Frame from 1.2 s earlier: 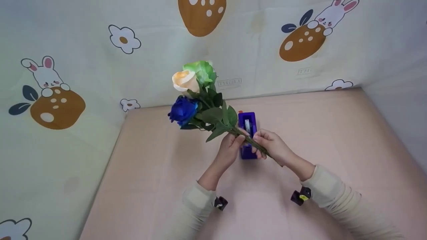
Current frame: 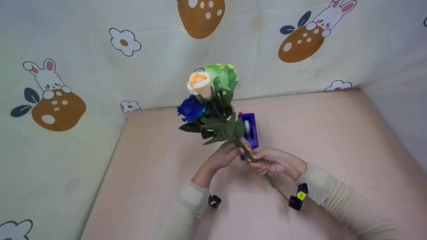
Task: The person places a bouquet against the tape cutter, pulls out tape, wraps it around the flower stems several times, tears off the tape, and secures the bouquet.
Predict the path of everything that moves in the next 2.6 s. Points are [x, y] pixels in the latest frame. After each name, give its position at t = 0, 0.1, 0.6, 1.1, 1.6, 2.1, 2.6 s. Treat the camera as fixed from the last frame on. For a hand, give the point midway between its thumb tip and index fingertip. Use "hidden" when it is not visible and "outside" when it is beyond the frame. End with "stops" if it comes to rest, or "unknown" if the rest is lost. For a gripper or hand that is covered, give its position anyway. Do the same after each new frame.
bouquet of artificial roses: [225, 123] [225, 123] [226, 121] [238, 120] [241, 120] [217, 122] hidden
left hand: [244, 153] [244, 153] [243, 147] [245, 143] [243, 142] [219, 138] unknown
right hand: [244, 161] [244, 161] [243, 160] [242, 161] [242, 155] [281, 128] unknown

